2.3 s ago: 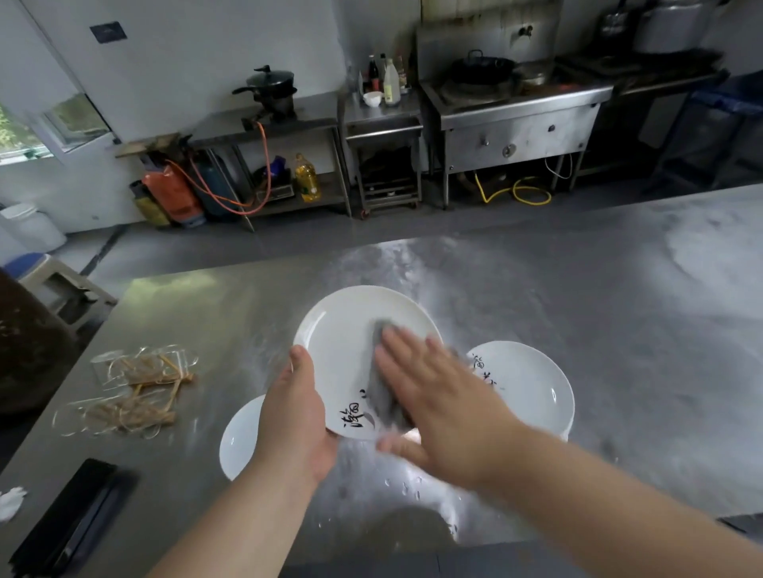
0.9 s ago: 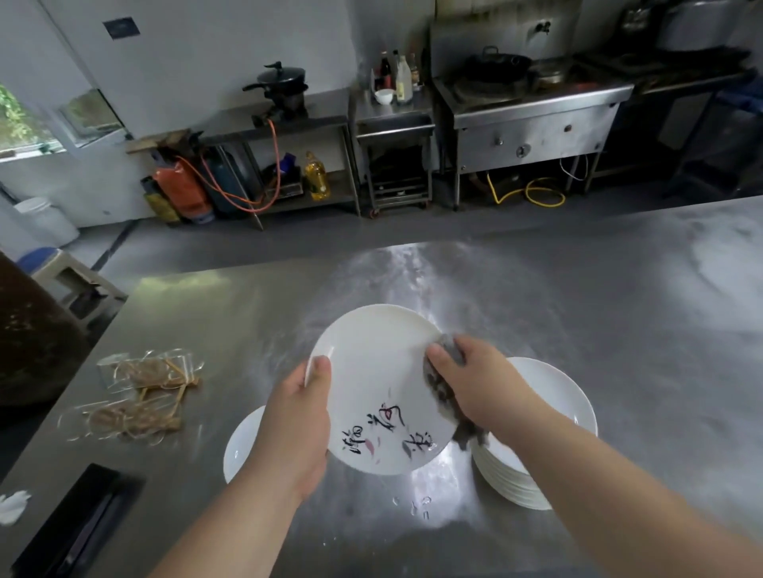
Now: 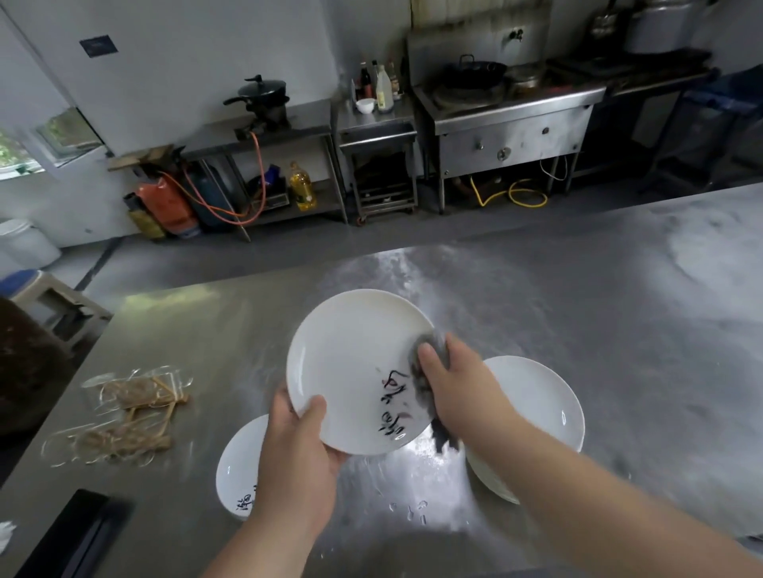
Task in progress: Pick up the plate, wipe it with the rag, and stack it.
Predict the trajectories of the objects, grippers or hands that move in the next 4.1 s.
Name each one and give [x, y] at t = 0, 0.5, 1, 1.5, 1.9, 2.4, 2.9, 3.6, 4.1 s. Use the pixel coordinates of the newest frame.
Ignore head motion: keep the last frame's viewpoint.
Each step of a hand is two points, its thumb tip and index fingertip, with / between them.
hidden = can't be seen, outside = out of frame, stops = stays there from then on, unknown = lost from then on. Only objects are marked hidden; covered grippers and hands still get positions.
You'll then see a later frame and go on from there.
white plate with black calligraphy: [364, 372] [361, 408] [358, 409] [378, 451] [366, 411] [360, 408] [388, 439] [423, 414] [406, 401]
gray rag: [430, 381] [417, 378] [417, 386] [412, 380] [415, 363] [419, 379] [456, 445] [443, 410] [419, 368]
left hand: [313, 394]/[316, 368] [303, 361]/[327, 360] [292, 377]/[312, 371] [323, 384]/[340, 398] [301, 367]/[322, 372] [315, 372]/[327, 376] [340, 401]/[353, 408] [389, 390]/[417, 376] [370, 380]/[400, 358]
right hand: [423, 344]/[425, 362] [404, 366]/[422, 385] [407, 364]/[419, 386] [402, 380]/[411, 397] [405, 362]/[422, 380] [408, 364]/[424, 387] [447, 410]/[448, 434] [398, 442]/[397, 372] [399, 408]/[403, 336]

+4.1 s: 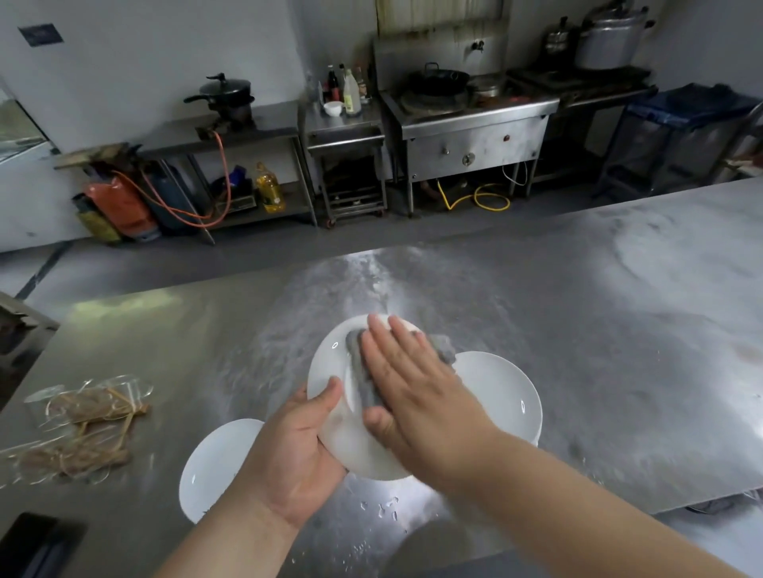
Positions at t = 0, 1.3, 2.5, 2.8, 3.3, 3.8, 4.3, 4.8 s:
white plate with black calligraphy: [372, 397] [388, 402] [371, 390] [391, 432] [350, 391] [343, 398] [373, 357] [468, 351]
gray rag: [384, 364] [422, 347] [436, 386] [381, 345] [416, 378] [412, 404] [437, 393] [550, 412]
left hand: [337, 377]/[366, 354] [350, 384]/[370, 359] [335, 373]/[357, 357] [374, 400]/[382, 377] [309, 379]/[333, 358] [323, 386]/[339, 367] [355, 361]/[364, 346] [405, 316]/[433, 326]
right hand: [365, 403]/[369, 333] [421, 307]/[435, 343] [433, 324]/[426, 371] [361, 330]/[389, 359] [421, 326]/[416, 371] [410, 356]/[413, 397] [442, 356]/[442, 390] [531, 351]/[520, 381]

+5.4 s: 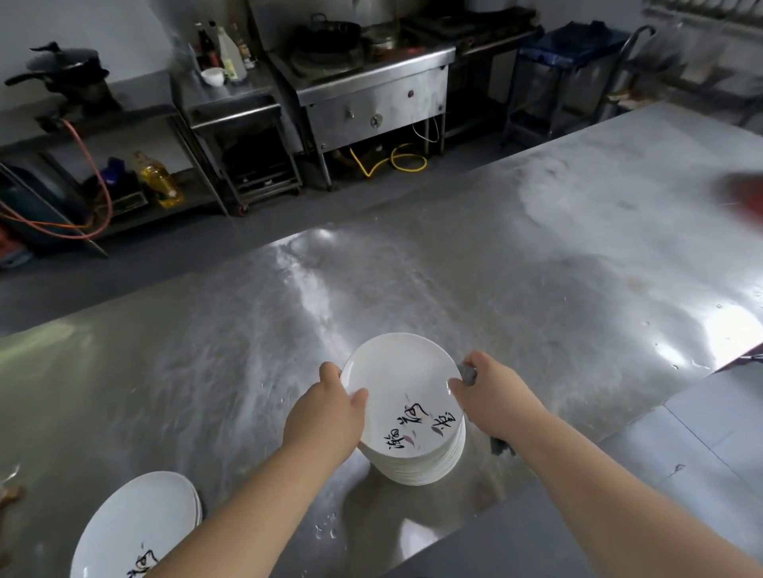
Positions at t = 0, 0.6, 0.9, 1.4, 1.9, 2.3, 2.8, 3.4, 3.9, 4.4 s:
white plate with black calligraphy: [135, 533] [135, 533] [135, 533] [124, 547] [118, 548] outside outside outside outside outside
gray rag: [475, 387] [462, 368] [305, 397] [194, 506] [203, 527] [105, 525] outside outside outside outside
left hand: [359, 383]/[338, 379] [363, 390]/[340, 380] [241, 438]/[227, 425] outside outside outside outside outside outside outside
right hand: [455, 377]/[463, 377] [456, 368]/[469, 371] [298, 401]/[314, 401] [181, 517]/[195, 510] [191, 527]/[195, 526] [98, 495]/[110, 479] outside outside outside outside

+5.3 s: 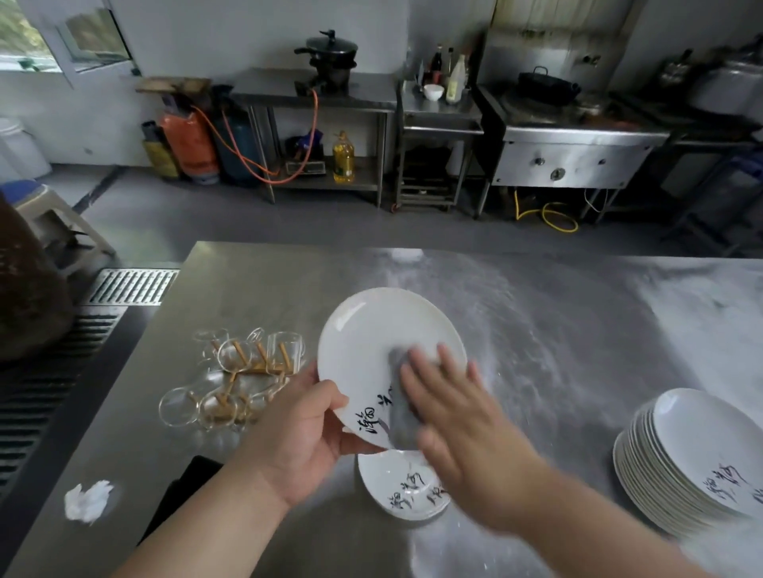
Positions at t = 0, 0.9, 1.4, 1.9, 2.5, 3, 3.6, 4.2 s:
white plate with black calligraphy: [392, 368] [393, 408] [406, 440] [405, 425] [424, 422] [429, 412] [403, 398] [396, 393]
gray rag: [405, 396] [456, 389] [461, 402] [468, 392] [464, 365] [472, 357] [469, 429] [470, 405]
left hand: [355, 408]/[375, 361] [334, 397]/[352, 356] [358, 376]/[375, 366] [374, 386]/[376, 369] [371, 384]/[376, 376] [377, 365]/[389, 364] [355, 363]/[367, 371] [350, 362]/[387, 357]
right hand: [414, 422]/[406, 358] [450, 349]/[456, 373] [453, 367]/[463, 395] [456, 360]/[469, 384] [455, 334]/[472, 359] [461, 329]/[466, 349] [471, 388]/[469, 407] [485, 376]/[447, 362]

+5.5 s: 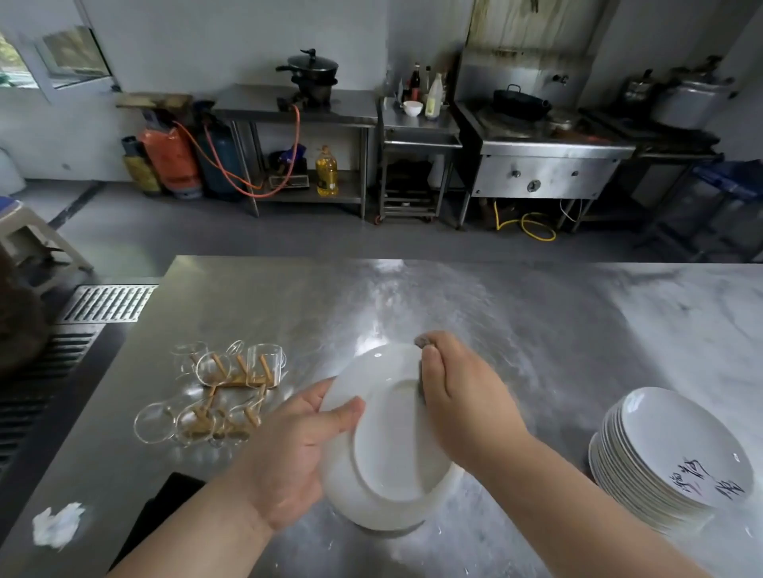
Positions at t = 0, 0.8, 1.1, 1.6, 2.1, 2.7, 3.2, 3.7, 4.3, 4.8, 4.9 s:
white plate with black calligraphy: [391, 435] [374, 387] [396, 396] [403, 400] [400, 372] [386, 365] [412, 358] [515, 405] [682, 451] [663, 445] [661, 445]
gray rag: [423, 352] [414, 330] [430, 309] [424, 325] [436, 321] [449, 390] [442, 462] [620, 485] outside [750, 461] [746, 460]
left hand: [366, 404]/[386, 385] [340, 356]/[368, 341] [365, 366]/[385, 353] [379, 360]/[392, 352] [360, 346]/[384, 342] [355, 347]/[383, 346] [394, 340]/[409, 344] [459, 354]/[494, 380] [646, 420]/[630, 421] [638, 412]/[614, 400] [635, 412]/[611, 404]
right hand: [430, 345]/[410, 354] [416, 301]/[420, 331] [420, 290]/[422, 312] [413, 304]/[416, 324] [444, 290]/[438, 305] [452, 348]/[451, 335] [457, 394]/[459, 395] [589, 398]/[577, 445] outside [748, 457]/[757, 458] [744, 457]/[756, 460]

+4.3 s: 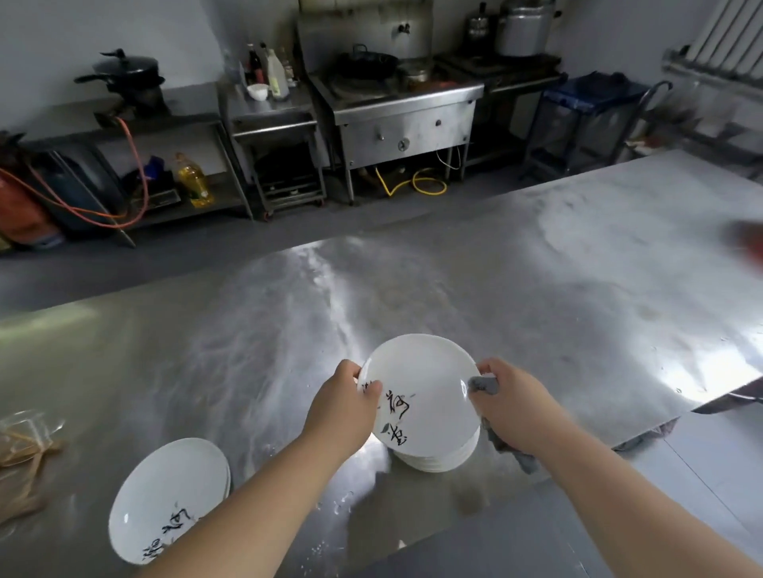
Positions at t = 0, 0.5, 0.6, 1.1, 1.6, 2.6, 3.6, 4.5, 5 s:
white plate with black calligraphy: [421, 394] [428, 388] [428, 389] [445, 382] stops
white plate with black calligraphy: [168, 501] [168, 501] [168, 501] [168, 501] [169, 500] outside outside outside [80, 502]
gray rag: [491, 405] [481, 385] [479, 384] [304, 399] [220, 466] outside outside outside [80, 408]
left hand: [372, 379]/[361, 383] [389, 368]/[370, 362] [388, 368]/[369, 366] [226, 426]/[215, 435] [127, 526]/[109, 540] outside outside outside [36, 421]/[75, 413]
right hand: [478, 387]/[471, 384] [479, 381]/[488, 379] [476, 382]/[488, 381] [295, 402]/[307, 408] [213, 472]/[219, 465] outside outside outside/[49, 405] [74, 415]/[59, 350]

